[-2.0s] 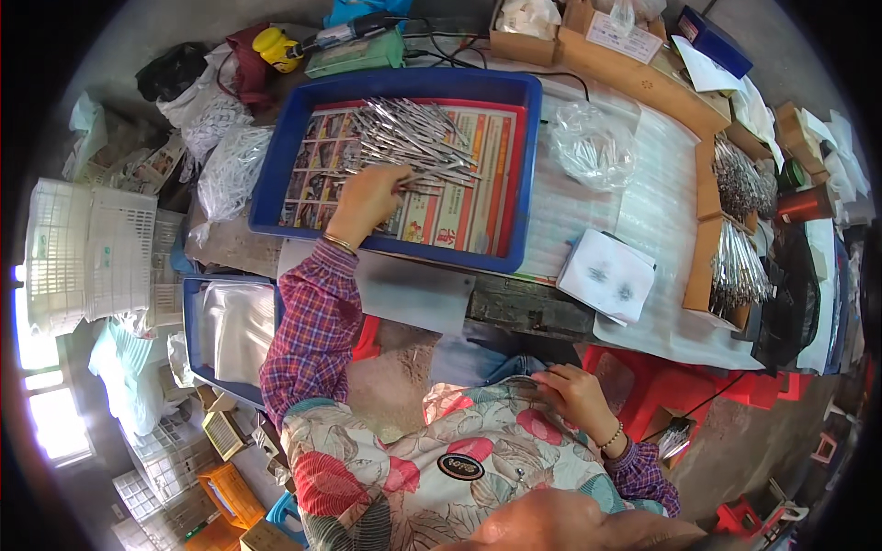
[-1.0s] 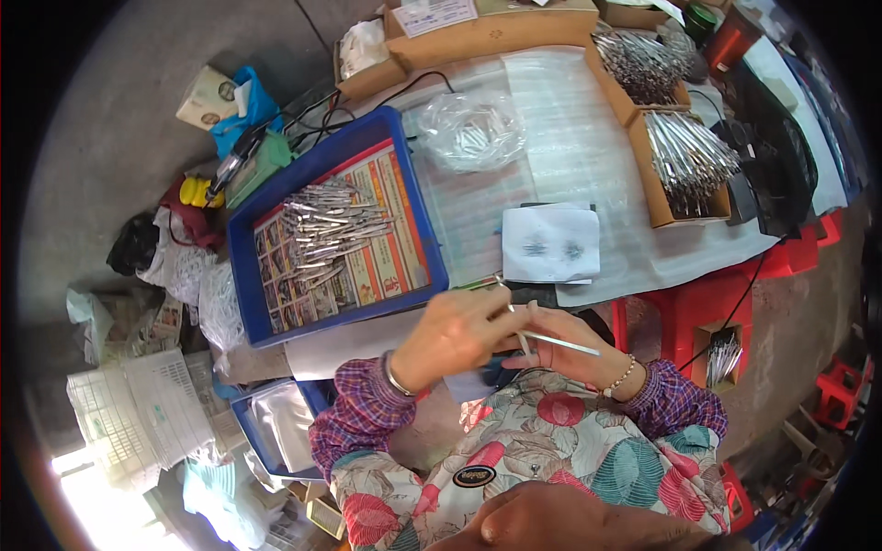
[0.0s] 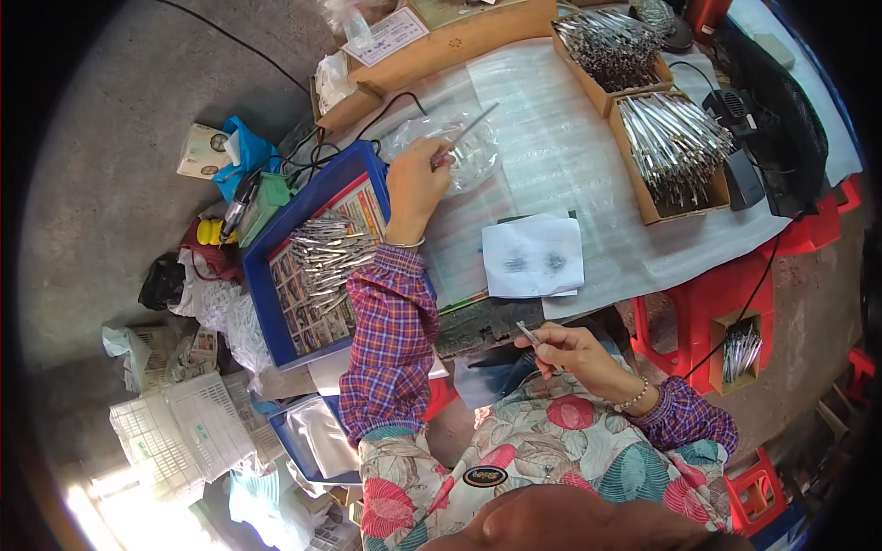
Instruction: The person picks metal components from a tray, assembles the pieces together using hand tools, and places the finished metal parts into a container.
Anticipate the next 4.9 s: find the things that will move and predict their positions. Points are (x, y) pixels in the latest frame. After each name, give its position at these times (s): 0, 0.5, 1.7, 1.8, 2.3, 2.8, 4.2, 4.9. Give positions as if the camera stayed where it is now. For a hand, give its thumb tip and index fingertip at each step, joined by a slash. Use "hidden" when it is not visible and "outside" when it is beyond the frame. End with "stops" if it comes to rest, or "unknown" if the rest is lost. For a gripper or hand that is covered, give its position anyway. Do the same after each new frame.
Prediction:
red-handled screwdriver: (452, 145) (417, 160) (491, 293) (476, 294) (497, 320) (510, 336) (456, 285) (507, 249)
slim metal tool body: (536, 343) (544, 338) (552, 336) (558, 331) (542, 309) (544, 317) (541, 261) (562, 254)
small metal lever piece: hidden hidden (515, 320) (505, 313) (524, 312) (540, 322) (528, 262) hidden
left hand: (448, 161)/(449, 151) (447, 177)/(444, 173) (515, 326)/(516, 315) (507, 319)/(507, 311) (511, 321)/(512, 307) (522, 329)/(525, 315) (493, 287)/(496, 277) (538, 259)/(542, 250)
right hand: (537, 350)/(518, 345) (544, 344)/(524, 339) (540, 323)/(527, 325) (545, 318)/(529, 314) (545, 315)/(532, 302) (543, 321)/(534, 307) (553, 266)/(550, 256) (572, 250)/(565, 233)

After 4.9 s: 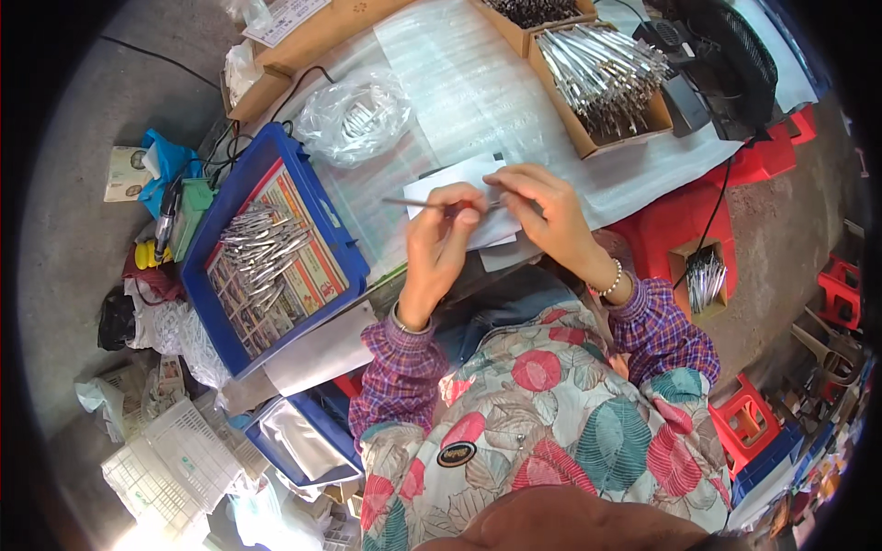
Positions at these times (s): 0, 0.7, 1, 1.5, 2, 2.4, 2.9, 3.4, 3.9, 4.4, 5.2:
red-handled screwdriver: (434, 207) (372, 276) (394, 266) (377, 272) (415, 281) (405, 304) (396, 317) (269, 299) (278, 287) (280, 287) (267, 262)
slim metal tool body: (496, 204) (512, 226) (732, 272) (707, 287) hidden hidden hidden hidden hidden hidden hidden
left hand: (469, 212)/(473, 202) (377, 283)/(372, 256) (392, 276)/(390, 249) (405, 278)/(403, 255) (449, 292)/(450, 275) (444, 314)/(442, 298) (427, 320)/(427, 304) (279, 307)/(273, 295) (281, 300)/(274, 291) (286, 303)/(277, 294) (261, 265)/(261, 252)
right hand: (507, 198)/(496, 182) (537, 228)/(542, 219) (740, 279)/(743, 270) (700, 296)/(703, 290) (626, 311)/(563, 319) (298, 543)/outside outside (390, 498)/(372, 498) (427, 377)/(408, 370) (443, 360)/(429, 356) (442, 355)/(430, 354)

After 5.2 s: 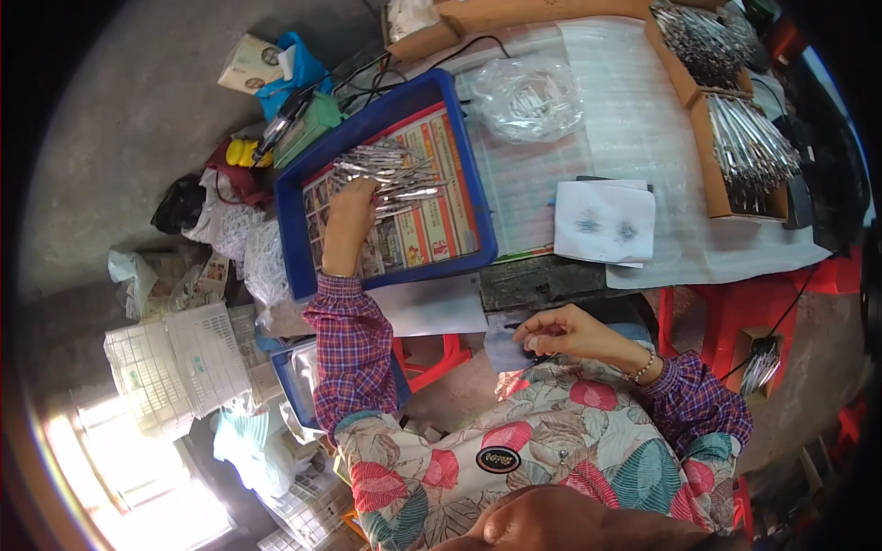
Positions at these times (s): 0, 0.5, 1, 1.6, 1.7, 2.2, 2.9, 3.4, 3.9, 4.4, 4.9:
red-handled screwdriver: (380, 197) (547, 334) (538, 202) (519, 92) (498, 83) (497, 200) (574, 266) (594, 292) (551, 276) (572, 266) (566, 226)
slim metal tool body: hidden (533, 262) (610, 256) (615, 273) (614, 271) (611, 269) (601, 269) (614, 263) (606, 263) (599, 262) (609, 223)
small metal lever piece: hidden hidden hidden hidden (523, 90) (552, 212) (591, 266) (604, 268) (601, 252) (598, 237) (594, 221)
left hand: (374, 199)/(378, 186) (524, 305)/(549, 289) (575, 241)/(582, 221) (520, 100)/(536, 83) (515, 100)/(526, 84) (523, 221)/(531, 216) (571, 271)/(579, 259) (586, 292)/(598, 273) (566, 276)/(574, 261) (574, 273)/(583, 260) (569, 241)/(568, 226)
right hand: (533, 345)/(519, 341) (561, 270)/(530, 279) (617, 256)/(596, 266) (623, 271)/(598, 274) (620, 272)/(597, 274) (614, 274)/(596, 265) (603, 276)/(594, 258) (610, 273)/(602, 262) (615, 294)/(610, 275) (619, 269)/(618, 256) (621, 234)/(619, 221)

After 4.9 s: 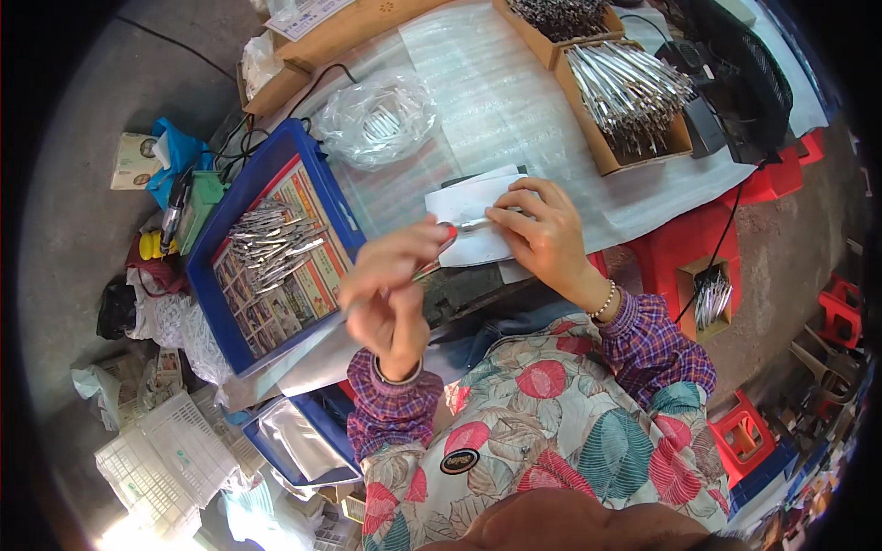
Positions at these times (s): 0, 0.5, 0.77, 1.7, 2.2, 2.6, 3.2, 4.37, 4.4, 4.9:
red-handled screwdriver: (413, 258) (432, 277) (460, 219) (386, 261) (387, 261) (401, 260) (436, 298) (308, 307) (299, 302) (261, 293)
slim metal tool body: (489, 219) (506, 217) (512, 213) (643, 211) (712, 303) (707, 309) hidden hidden hidden hidden
left hand: (422, 272)/(415, 257) (477, 245)/(479, 237) (493, 223)/(495, 212) (389, 270)/(388, 244) (409, 267)/(405, 244) (423, 267)/(419, 244) (469, 308)/(467, 291) (313, 308)/(311, 301) (302, 303)/(299, 296) (270, 301)/(264, 293)
right hand: (506, 226)/(498, 215) (515, 214)/(502, 192) (533, 208)/(508, 186) (662, 237)/(659, 222) (709, 314)/(715, 306) (698, 315)/(703, 307) (485, 441)/(425, 446) outside outside (415, 407)/(408, 409)

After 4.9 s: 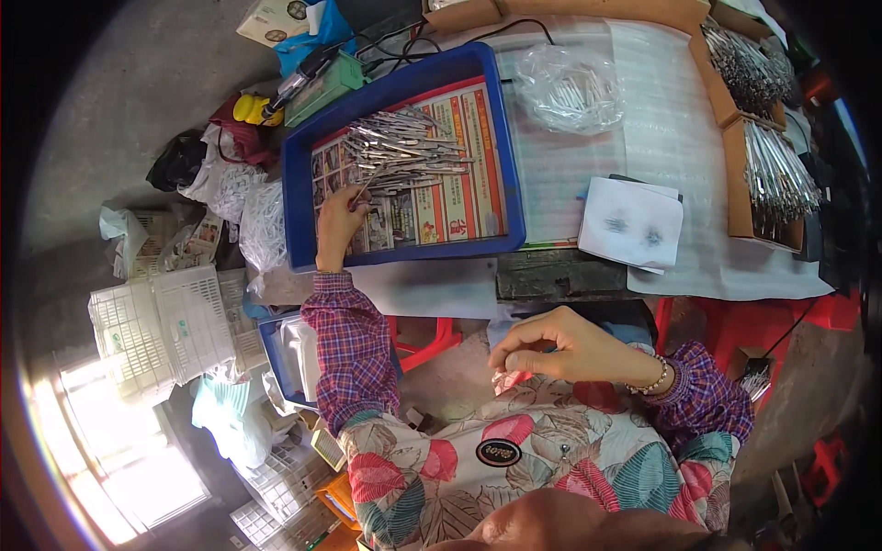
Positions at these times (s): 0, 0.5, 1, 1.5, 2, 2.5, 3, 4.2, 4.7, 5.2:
red-handled screwdriver: (358, 196) (361, 198) (586, 319) (585, 94) (584, 94) (529, 116) (551, 205) (580, 266) (609, 280) (583, 251)
slim metal tool body: hidden hidden (561, 256) (599, 281) (603, 275) (625, 265) (626, 271) (623, 270) (639, 259) (632, 252)
small metal lever piece: hidden hidden hidden hidden hidden (564, 129) (582, 226) (615, 267) (629, 264) (619, 251)
left hand: (365, 207)/(361, 197) (362, 213)/(359, 202) (559, 303)/(582, 292) (572, 111)/(584, 102) (570, 104)/(579, 95) (556, 125)/(559, 118) (575, 208)/(575, 206) (591, 274)/(602, 261) (605, 286)/(618, 266) (585, 254)/(595, 247)
right hand: (512, 368)/(499, 368) (529, 352)/(516, 342) (580, 258)/(551, 268) (603, 274)/(577, 271) (606, 283)/(583, 269) (626, 272)/(606, 258) (626, 270)/(606, 256) (623, 278)/(615, 258) (634, 270)/(626, 255) (633, 301)/(633, 281)

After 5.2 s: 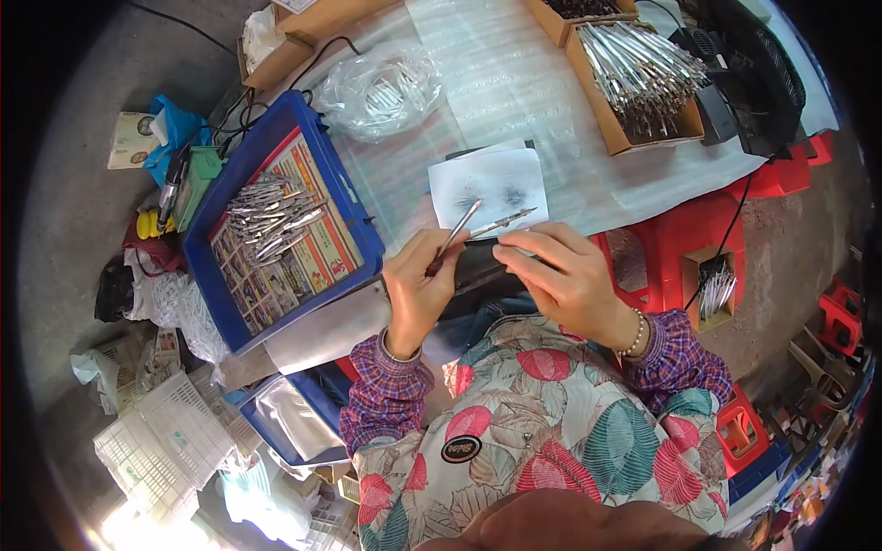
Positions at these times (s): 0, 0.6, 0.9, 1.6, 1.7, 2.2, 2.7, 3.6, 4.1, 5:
red-handled screwdriver: (448, 244) (381, 196) (441, 212) (421, 189) (403, 197) (449, 199) (385, 229) (434, 244) (394, 280) (303, 193)
slim metal tool body: (502, 222) (492, 194) (501, 192) (511, 193) (500, 196) (658, 231) (754, 267) hidden hidden hidden
small metal lever piece: (487, 227) (475, 198) (484, 196) (500, 194) (489, 197) (648, 228) (747, 262) hidden hidden hidden
left hand: (452, 245)/(457, 235) (405, 191)/(411, 184) (468, 212)/(473, 204) (474, 190)/(469, 169) (450, 194)/(442, 170) (454, 199)/(443, 178) (398, 233)/(387, 200) (455, 249)/(450, 221) (433, 291)/(428, 268) (308, 214)/(304, 185)
right hand: (516, 274)/(503, 254) (511, 202)/(503, 189) (508, 208)/(500, 192) (539, 188)/(532, 172) (535, 192)/(529, 177) (516, 203)/(520, 194) (759, 274)/(758, 269) (718, 239)/(699, 239) (275, 503)/(280, 544) (407, 399)/(399, 395)

